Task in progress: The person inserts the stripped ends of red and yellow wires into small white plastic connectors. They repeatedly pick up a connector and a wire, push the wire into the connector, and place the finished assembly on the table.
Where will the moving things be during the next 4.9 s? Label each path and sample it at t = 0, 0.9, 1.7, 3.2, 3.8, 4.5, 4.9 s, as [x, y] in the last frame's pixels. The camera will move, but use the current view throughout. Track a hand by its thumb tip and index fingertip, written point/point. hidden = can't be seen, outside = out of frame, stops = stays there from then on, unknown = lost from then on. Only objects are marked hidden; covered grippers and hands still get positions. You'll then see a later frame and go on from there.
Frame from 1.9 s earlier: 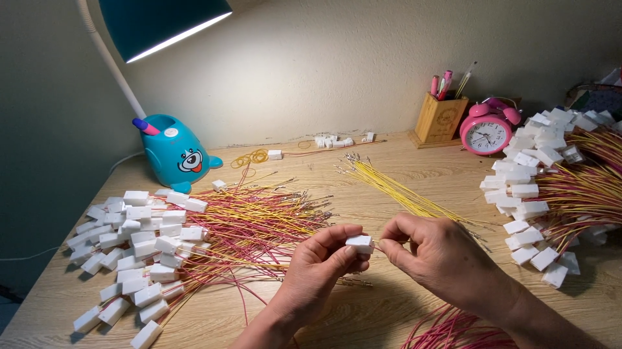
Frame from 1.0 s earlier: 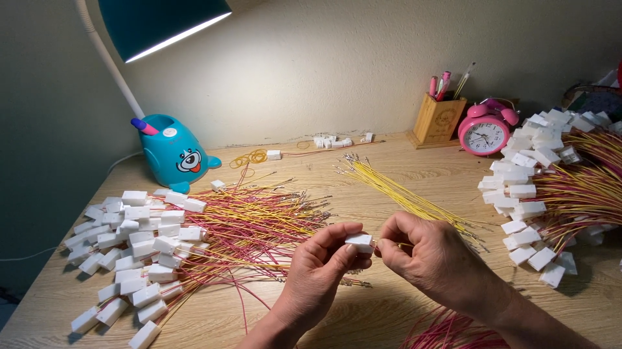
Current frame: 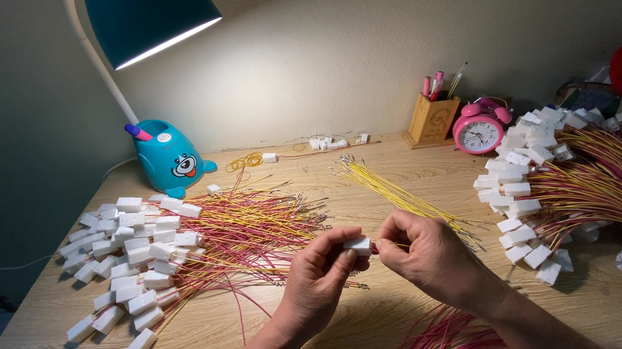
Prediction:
yellow wire: [397, 244] [396, 248] [399, 243] [383, 255] [392, 255] stops
left hand: [355, 253]/[359, 233] [364, 261]/[361, 244] [355, 253]/[352, 242] [358, 259]/[361, 251] stops
right hand: [380, 245]/[386, 254] [383, 251]/[382, 258] [380, 244]/[381, 253] [376, 255]/[379, 260] [392, 252]/[390, 259] stops

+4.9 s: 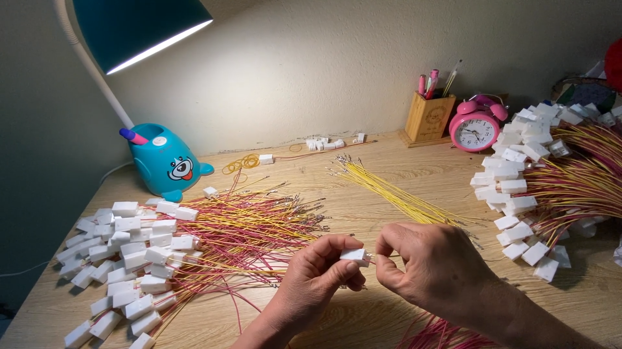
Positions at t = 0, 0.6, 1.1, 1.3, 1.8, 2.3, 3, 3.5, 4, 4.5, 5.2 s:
white connector with red wire: [354, 256] [354, 258] [354, 258] [353, 258] [357, 260] [355, 258] [359, 260] [357, 262] [354, 252] [358, 258] [183, 212]
left hand: [355, 263]/[359, 250] [358, 264]/[361, 255] [359, 265]/[361, 256] [360, 264]/[362, 256] [363, 266]/[365, 258] [361, 265]/[363, 257] [364, 269]/[367, 258] [364, 272]/[365, 258] [355, 261]/[356, 242] [363, 266]/[365, 253] [185, 212]/[188, 206]
right hand: [385, 256]/[389, 259] [387, 261]/[387, 264] [382, 262]/[387, 266] [381, 261]/[383, 263] [392, 266]/[391, 268] [383, 261]/[385, 266] [374, 262]/[384, 268] [372, 263]/[379, 266] [377, 254]/[385, 263] [379, 254]/[388, 265] [354, 254]/[361, 269]

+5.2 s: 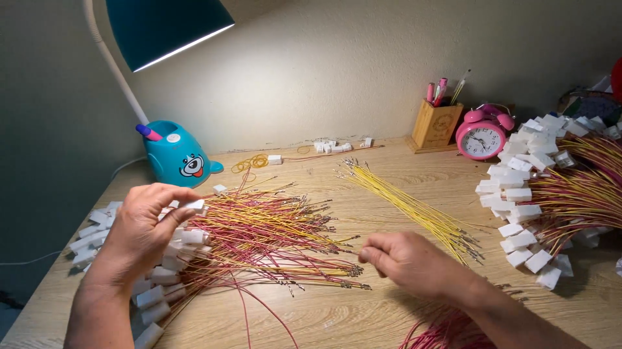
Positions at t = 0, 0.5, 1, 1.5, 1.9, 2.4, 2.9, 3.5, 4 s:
bunch of red-wired white connectors: [447, 333] [447, 333] outside outside outside outside stops
white connector with red wire: hidden hidden hidden outside outside outside [421, 206] [340, 228] [318, 219]
left hand: [198, 207]/[201, 201] [181, 221]/[196, 211] [300, 246]/[309, 230] [359, 298]/[379, 292] [359, 300]/[372, 298] [374, 307]/[386, 306] [371, 262]/[357, 206] [346, 235]/[350, 226] [321, 222]/[332, 229]
right hand: [360, 254]/[367, 269] [378, 304]/[377, 303] outside [420, 342]/[418, 337] [473, 341]/[471, 328] outside [449, 221]/[424, 220] [378, 237]/[373, 244] [455, 236]/[452, 238]

